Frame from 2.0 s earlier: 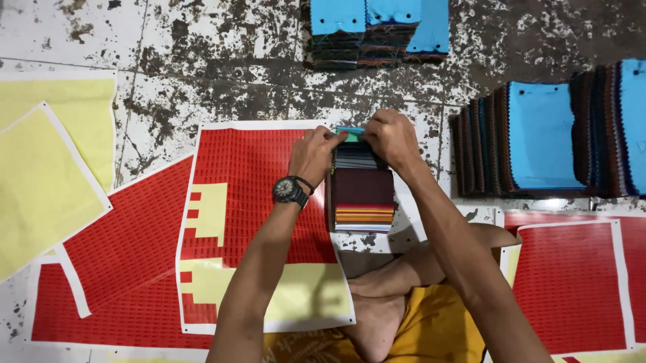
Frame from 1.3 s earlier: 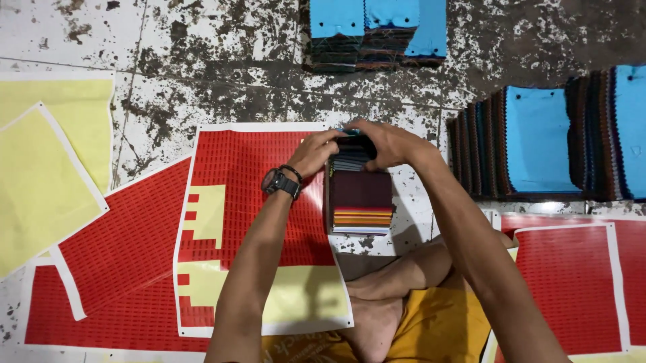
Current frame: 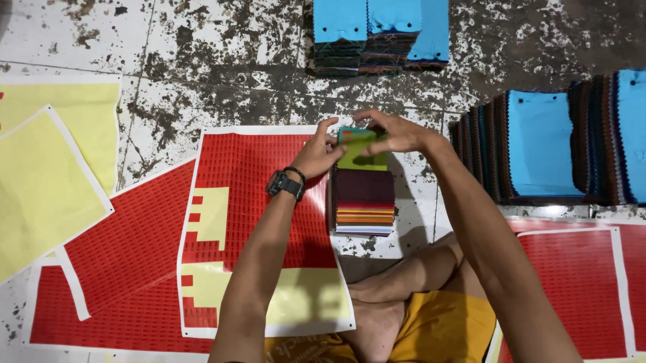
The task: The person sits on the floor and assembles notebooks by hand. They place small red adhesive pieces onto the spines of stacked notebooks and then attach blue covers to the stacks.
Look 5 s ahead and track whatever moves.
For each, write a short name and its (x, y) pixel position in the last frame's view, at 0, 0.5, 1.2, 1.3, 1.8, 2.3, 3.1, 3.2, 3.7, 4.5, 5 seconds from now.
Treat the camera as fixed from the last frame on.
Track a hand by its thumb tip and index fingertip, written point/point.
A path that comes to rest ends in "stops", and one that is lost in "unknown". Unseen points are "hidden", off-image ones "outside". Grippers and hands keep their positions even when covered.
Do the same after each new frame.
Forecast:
blue-topped fabric swatch bundle with red sticker: (362, 184) (362, 192) (362, 205) (363, 204) (363, 205) (361, 175) (363, 180) (364, 179) (372, 175) outside outside
left hand: (344, 153)/(338, 122) (353, 161)/(355, 143) (351, 224)/(363, 178) (351, 223)/(362, 179) (360, 210)/(364, 179) (343, 126)/(341, 117) (354, 158)/(342, 117) (350, 158)/(338, 119) (358, 212)/(337, 165) (334, 31)/(322, 25) (340, 10)/(323, 20)
right hand: (358, 153)/(353, 119) (371, 172)/(357, 142) (380, 229)/(379, 226) (383, 229)/(382, 228) (384, 217)/(379, 219) (398, 147)/(379, 137) (379, 160)/(384, 138) (394, 166)/(385, 154) (389, 149)/(385, 139) outside outside

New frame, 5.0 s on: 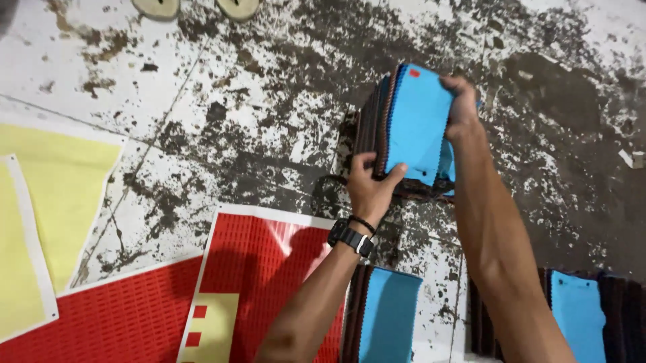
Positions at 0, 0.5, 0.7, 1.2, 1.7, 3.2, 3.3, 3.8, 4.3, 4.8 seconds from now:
left hand: (410, 166)/(380, 158) (400, 168)/(377, 162) (401, 169)/(378, 161) (400, 161)/(379, 155) (393, 158)/(375, 151) (374, 162)/(356, 140) (371, 210)/(357, 184) (364, 344)/(355, 302) (358, 335)/(342, 295) (366, 337)/(344, 301)
right hand: (439, 77)/(431, 87) (446, 85)/(463, 89) (445, 86)/(443, 78) (443, 84)/(443, 72) (445, 80)/(446, 72) (441, 143)/(461, 115) (439, 194)/(455, 168) (388, 351)/(403, 324) (388, 352)/(405, 324) (383, 351)/(399, 324)

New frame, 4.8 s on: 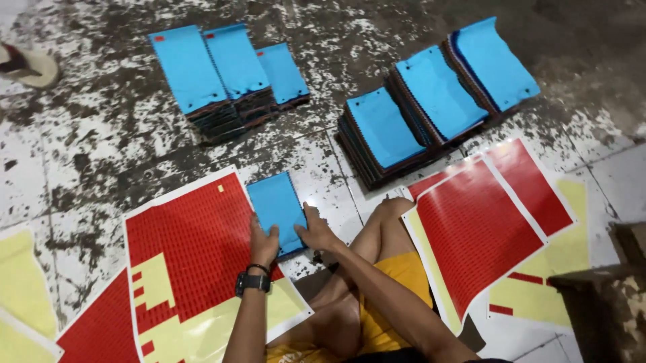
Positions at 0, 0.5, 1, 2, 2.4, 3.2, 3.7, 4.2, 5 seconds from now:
blue-topped fabric swatch bundle: (384, 128) (384, 128) (384, 129) (389, 124) (387, 126) (385, 126) (390, 126) (382, 131) (351, 165)
left hand: (275, 223)/(254, 214) (331, 122)/(332, 115) (363, 101)/(355, 100) (376, 96)/(357, 100) (375, 101)/(357, 107) (384, 102)/(362, 99) (382, 97)/(362, 99) (364, 102)/(350, 105) (309, 137)/(321, 157)
right hand: (296, 225)/(306, 203) (402, 175)/(408, 166) (415, 169)/(409, 168) (416, 168)/(407, 165) (413, 171)/(405, 163) (412, 172)/(405, 165) (345, 178)/(342, 168) (350, 159)/(361, 159) (391, 151)/(371, 160)

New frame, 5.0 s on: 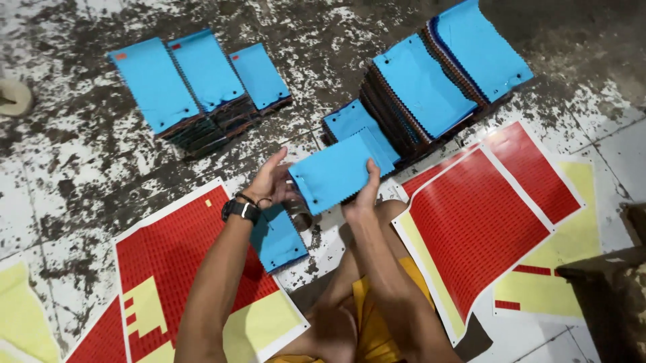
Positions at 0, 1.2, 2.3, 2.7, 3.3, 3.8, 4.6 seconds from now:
blue-topped fabric swatch bundle: (332, 174) (282, 239) (258, 220) (270, 227) (262, 229) (261, 228) (254, 229)
left hand: (286, 148)/(303, 165) (283, 282)/(257, 253) (250, 256)/(245, 237) (227, 223)/(226, 210) (228, 225)/(219, 211) (228, 220)/(240, 212) (222, 225)/(210, 211)
right hand: (373, 156)/(357, 164) (277, 197)/(260, 180) (239, 176)/(251, 182) (291, 183)/(286, 176) (266, 182)/(258, 166) (263, 182)/(266, 166) (254, 192)/(264, 172)

